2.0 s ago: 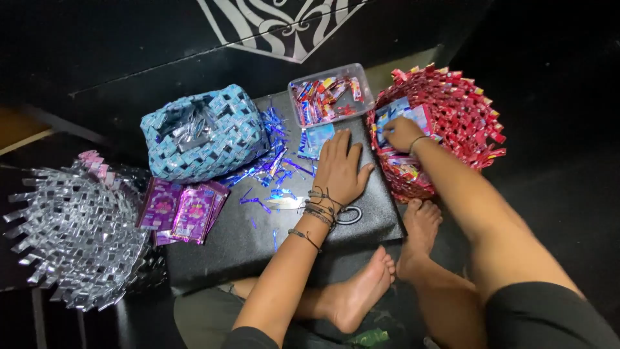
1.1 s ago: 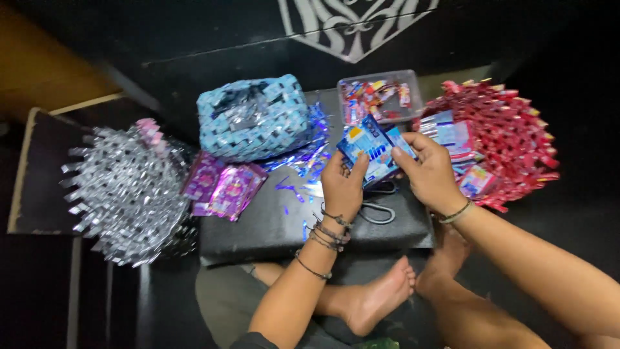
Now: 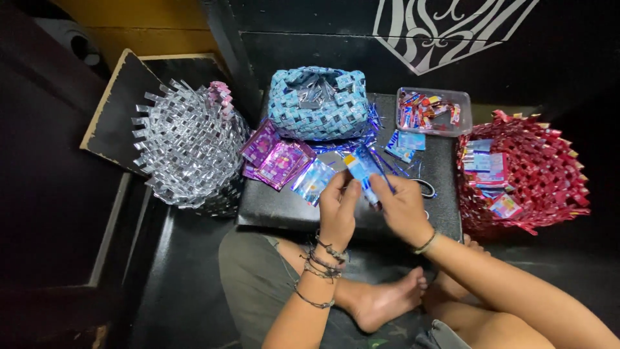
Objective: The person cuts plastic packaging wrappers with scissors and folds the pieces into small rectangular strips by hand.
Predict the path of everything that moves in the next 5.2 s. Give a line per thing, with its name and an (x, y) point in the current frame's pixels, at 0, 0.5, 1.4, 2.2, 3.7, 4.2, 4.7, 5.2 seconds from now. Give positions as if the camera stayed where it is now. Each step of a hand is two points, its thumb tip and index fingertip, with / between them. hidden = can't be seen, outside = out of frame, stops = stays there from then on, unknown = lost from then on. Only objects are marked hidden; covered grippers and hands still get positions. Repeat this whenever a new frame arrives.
blue Klin detergent sachet: (366, 174) (358, 180) (368, 200) (361, 188) (346, 168) (341, 168) (321, 160) (321, 167)
black-handled scissors: (403, 181) (403, 181) (403, 181) (403, 181) (382, 195) (393, 197) (377, 146) (380, 189)
left hand: (358, 180)/(364, 170) (359, 185)/(352, 212) (355, 182)/(349, 218) (369, 193)/(363, 196) (346, 176)/(341, 172) (344, 167)/(336, 161) (322, 160)/(327, 176) (324, 171)/(319, 165)
right hand: (373, 175)/(376, 206) (362, 190)/(369, 199) (384, 179)/(386, 210) (385, 185)/(380, 205) (396, 209)/(402, 197) (419, 218)/(415, 189) (389, 183)/(386, 146) (386, 221)/(380, 188)

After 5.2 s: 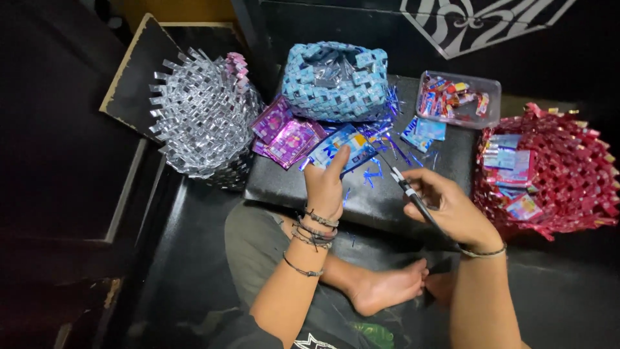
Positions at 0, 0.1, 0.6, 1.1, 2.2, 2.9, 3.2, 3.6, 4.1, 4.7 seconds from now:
blue Klin detergent sachet: (342, 150) (335, 150) (353, 158) (352, 160) (348, 162) (350, 163) (351, 163) (358, 168) (360, 171) (364, 171)
left hand: (344, 155)/(340, 148) (337, 155)/(330, 145) (360, 165)/(349, 153) (360, 165)/(348, 155) (359, 164)/(349, 159) (360, 165)/(353, 164) (360, 164)/(355, 167) (368, 170)/(359, 165) (373, 175)/(361, 166) (375, 175)/(363, 164)

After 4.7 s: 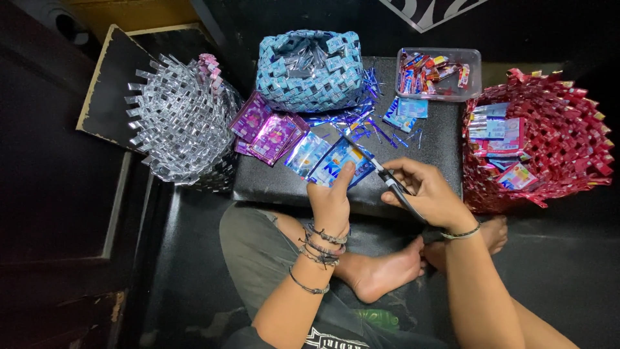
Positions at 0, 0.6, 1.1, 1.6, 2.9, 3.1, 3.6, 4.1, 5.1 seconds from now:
blue Klin detergent sachet: (341, 165) (332, 158) (330, 158) (343, 166) (339, 153) (343, 151) (384, 195) (387, 178) (369, 168)
black-handled scissors: (382, 172) (382, 163) (375, 166) (378, 167) (388, 164) (386, 166) (383, 153) stops
left hand: (352, 168)/(340, 158) (337, 159)/(334, 158) (331, 156)/(329, 153) (346, 164)/(337, 155) (341, 161)/(339, 159) (348, 159)/(341, 153) (379, 202)/(375, 198) (364, 171)/(367, 176) (382, 186)/(339, 145)
right hand: (381, 199)/(381, 170) (389, 193)/(397, 163) (390, 194)/(394, 165) (384, 199)/(384, 162) (397, 191)/(405, 165) (398, 195)/(405, 170) (381, 204)/(380, 172) (398, 168)/(399, 174) (398, 169)/(394, 156)

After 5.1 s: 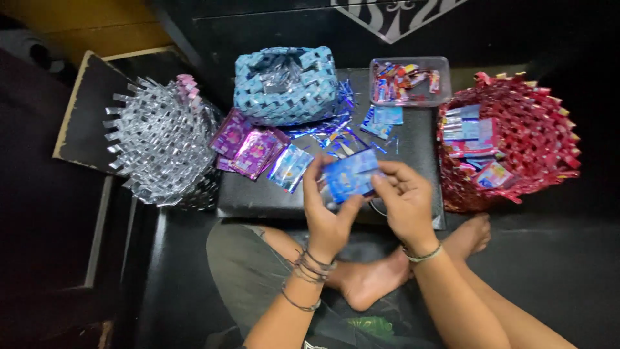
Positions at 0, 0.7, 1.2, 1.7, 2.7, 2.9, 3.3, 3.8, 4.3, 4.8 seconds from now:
blue Klin detergent sachet: (350, 175) (350, 183) (329, 175) (323, 177) (296, 173) (297, 172) (297, 172) (305, 172) (315, 173) (315, 175)
black-handled scissors: (356, 155) (356, 155) (355, 183) (354, 179) (328, 186) (329, 186) (331, 187) (335, 188) stops
left hand: (362, 193)/(319, 155) (355, 178)/(353, 185) (330, 169)/(323, 163) (323, 171)/(320, 167) (298, 163)/(299, 172) (298, 164)/(300, 173) (302, 165)/(299, 168) (309, 169)/(308, 171) (318, 175)/(312, 170) (322, 175)/(315, 170)
right hand: (378, 176)/(374, 163) (370, 184)/(364, 168) (374, 202)/(379, 174) (383, 199)/(384, 170) (365, 218)/(362, 180) (365, 217)/(361, 181) (366, 214)/(362, 182) stops

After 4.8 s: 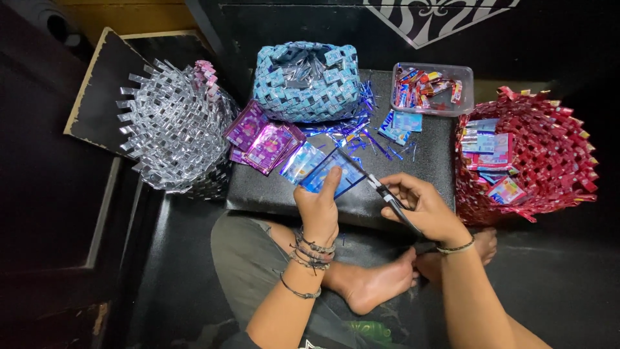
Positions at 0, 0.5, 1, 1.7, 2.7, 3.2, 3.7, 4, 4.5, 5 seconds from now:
blue Klin detergent sachet: (332, 174) (331, 174) (325, 172) (351, 163) (365, 182) (370, 193) (371, 191) (372, 189) (374, 186) (375, 184)
black-handled scissors: (376, 183) (375, 183) (381, 177) (390, 196) stops
left hand: (340, 175)/(332, 169) (337, 174)/(330, 167) (330, 169)/(325, 164) (331, 176)/(346, 172) (363, 182)/(365, 184) (363, 187)/(370, 180) (359, 185)/(366, 185) (354, 178)/(367, 180) (368, 181)/(369, 179) (371, 180)/(370, 172)
right hand: (382, 213)/(380, 184) (382, 212)/(381, 184) (386, 207)/(394, 180) (381, 190)/(379, 171) (396, 182)/(383, 169) (384, 187)/(378, 178) (374, 188)/(374, 185) (378, 185)/(373, 181) (395, 183)/(374, 182) (386, 178)/(384, 172)

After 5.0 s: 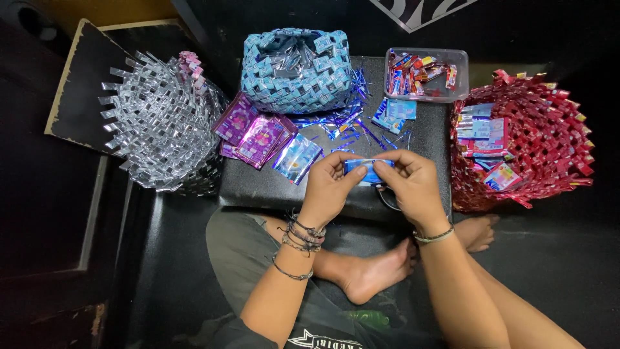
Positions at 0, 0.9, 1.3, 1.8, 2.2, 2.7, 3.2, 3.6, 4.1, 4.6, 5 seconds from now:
blue Klin detergent sachet: (368, 172) (373, 171) (375, 169) (380, 169) (379, 168) (381, 169) (382, 168) (381, 165) (378, 164) (379, 164) (384, 167)
left hand: (364, 169)/(363, 160) (362, 162)/(369, 165) (370, 161)/(371, 166) (370, 159)/(372, 163) (368, 159)/(372, 163) (374, 164)/(375, 161) (369, 160)/(373, 158) (364, 154)/(372, 155) (379, 157)/(377, 152) (369, 150)/(377, 152) (377, 156)/(381, 156)
right hand: (379, 165)/(378, 160) (384, 157)/(378, 160) (382, 160)/(381, 156) (385, 163)/(385, 156) (387, 162)/(387, 155) (390, 161)/(389, 155) (392, 157)/(391, 154) (398, 152)/(394, 153) (396, 156)/(394, 152) (396, 154)/(394, 151) (387, 159)/(389, 156)

